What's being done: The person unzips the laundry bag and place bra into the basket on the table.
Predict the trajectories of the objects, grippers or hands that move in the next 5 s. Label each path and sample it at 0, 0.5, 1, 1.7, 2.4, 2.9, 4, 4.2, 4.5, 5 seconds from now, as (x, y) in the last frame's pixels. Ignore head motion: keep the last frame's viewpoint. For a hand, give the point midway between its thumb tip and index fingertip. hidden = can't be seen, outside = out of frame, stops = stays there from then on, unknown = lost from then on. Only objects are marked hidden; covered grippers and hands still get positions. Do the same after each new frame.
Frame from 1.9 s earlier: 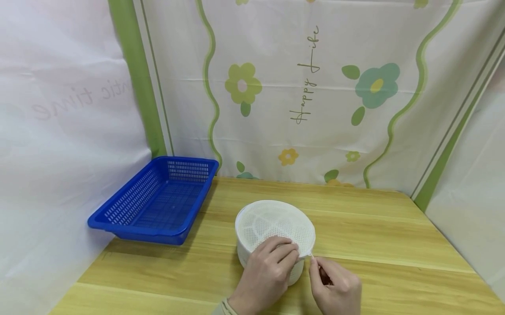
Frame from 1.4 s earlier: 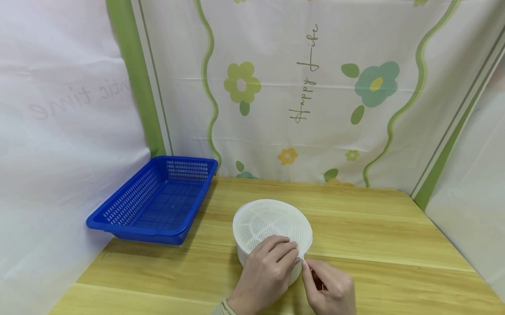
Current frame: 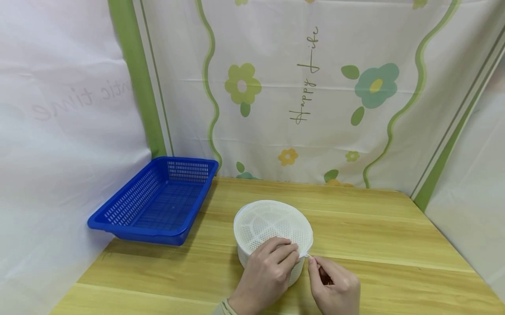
right hand: (311, 263) (315, 267) (305, 266) (311, 263) (304, 271) (306, 268) (306, 266) (304, 269) (305, 270) (307, 266)

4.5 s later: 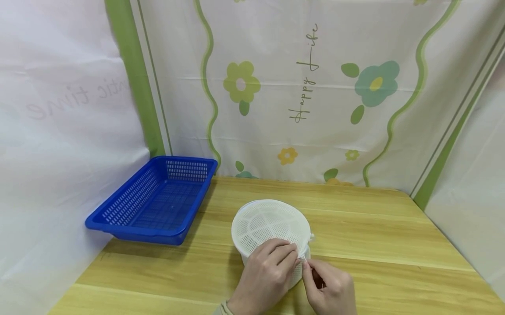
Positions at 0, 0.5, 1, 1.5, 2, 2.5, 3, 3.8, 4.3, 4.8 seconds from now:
white mesh laundry bag: (271, 236) (271, 237) (271, 237) (270, 237) (271, 237) (271, 237) (271, 237) (275, 246) stops
left hand: (300, 258) (300, 258) (300, 258) (299, 257) (300, 259) (299, 259) (299, 259) (269, 248) (243, 236) (242, 234)
right hand: (305, 270) (307, 266) (306, 266) (304, 270) (308, 266) (310, 264) (309, 264) (314, 270) (313, 256) (297, 250)

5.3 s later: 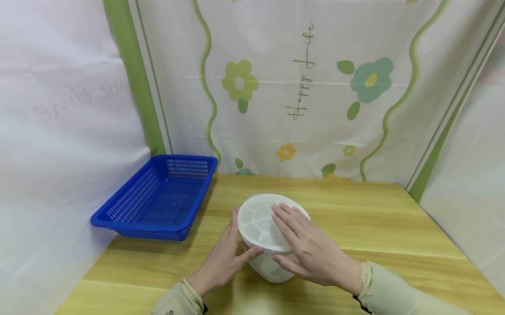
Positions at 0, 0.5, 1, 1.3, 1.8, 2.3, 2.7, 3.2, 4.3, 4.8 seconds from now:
white mesh laundry bag: (271, 239) (274, 239) (273, 238) (273, 237) (275, 237) (275, 237) (276, 240) (276, 246) (278, 246) (280, 247)
right hand: (273, 238) (267, 241) (262, 239) (261, 238) (262, 238) (266, 233) (272, 229) (289, 217) (314, 210) (324, 208)

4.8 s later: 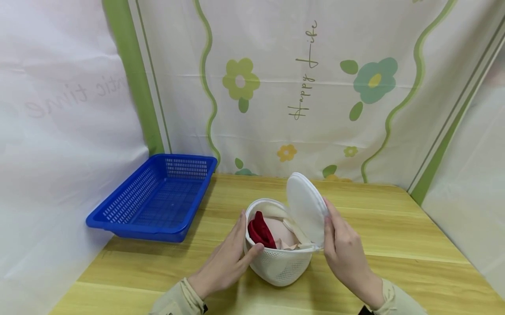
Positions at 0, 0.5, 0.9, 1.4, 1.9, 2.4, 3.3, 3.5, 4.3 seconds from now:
right hand: (327, 212) (337, 211) (348, 215) (357, 220) (362, 222) (363, 228) (369, 242) (366, 238) (322, 242)

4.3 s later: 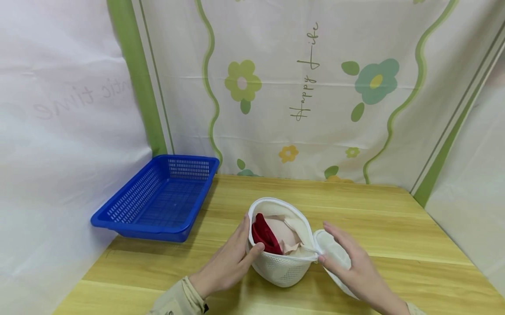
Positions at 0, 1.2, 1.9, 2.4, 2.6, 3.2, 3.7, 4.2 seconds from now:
red bra: (265, 235) (265, 235) (265, 235) (265, 235) (265, 238) (265, 241) (267, 245) (265, 246)
left hand: (254, 231) (254, 221) (263, 230) (265, 235) (264, 239) (262, 246) (263, 252) (263, 254)
right hand: (323, 243) (308, 266) stops

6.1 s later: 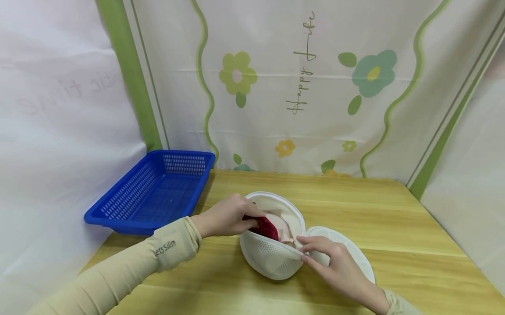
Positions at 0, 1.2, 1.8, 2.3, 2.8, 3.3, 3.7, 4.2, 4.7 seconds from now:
red bra: (263, 227) (262, 214) (257, 201) (256, 188) (251, 171) (244, 167) (238, 170) (218, 171) (197, 161)
left hand: (262, 225) (254, 198) (247, 182) (242, 170) (233, 154) (226, 149) (222, 151) (200, 150) (177, 140)

